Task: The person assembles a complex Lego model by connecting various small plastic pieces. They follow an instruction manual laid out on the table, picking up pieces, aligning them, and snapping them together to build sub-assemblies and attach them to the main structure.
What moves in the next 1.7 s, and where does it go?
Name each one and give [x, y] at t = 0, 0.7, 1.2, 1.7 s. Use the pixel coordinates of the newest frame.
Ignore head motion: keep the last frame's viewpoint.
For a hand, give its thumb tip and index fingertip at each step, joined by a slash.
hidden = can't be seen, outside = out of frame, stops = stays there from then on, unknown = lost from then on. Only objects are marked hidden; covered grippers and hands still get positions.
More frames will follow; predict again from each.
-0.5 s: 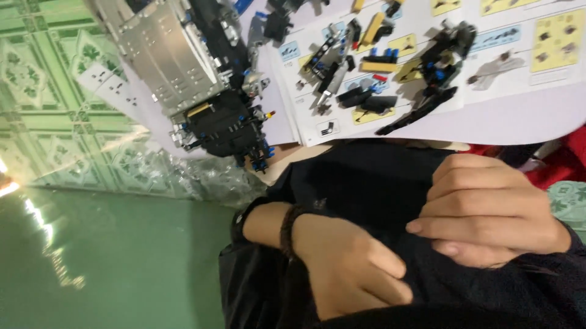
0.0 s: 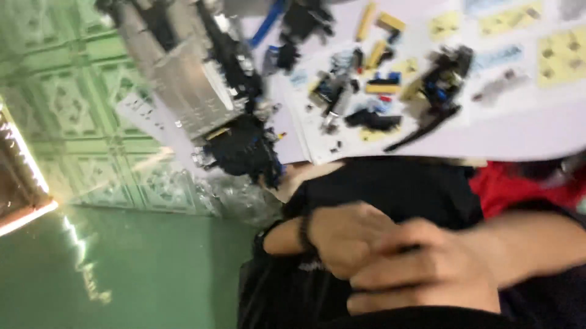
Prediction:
small black Lego connector: hidden [299, 148] [315, 138] [327, 136]
left hand: [324, 219]/[331, 218] [308, 153]/[307, 135] [320, 149]/[313, 133] [328, 147]/[324, 129]
right hand: [414, 304]/[379, 300] [399, 73]/[402, 69] [385, 38]/[386, 31] [376, 42]/[376, 27]

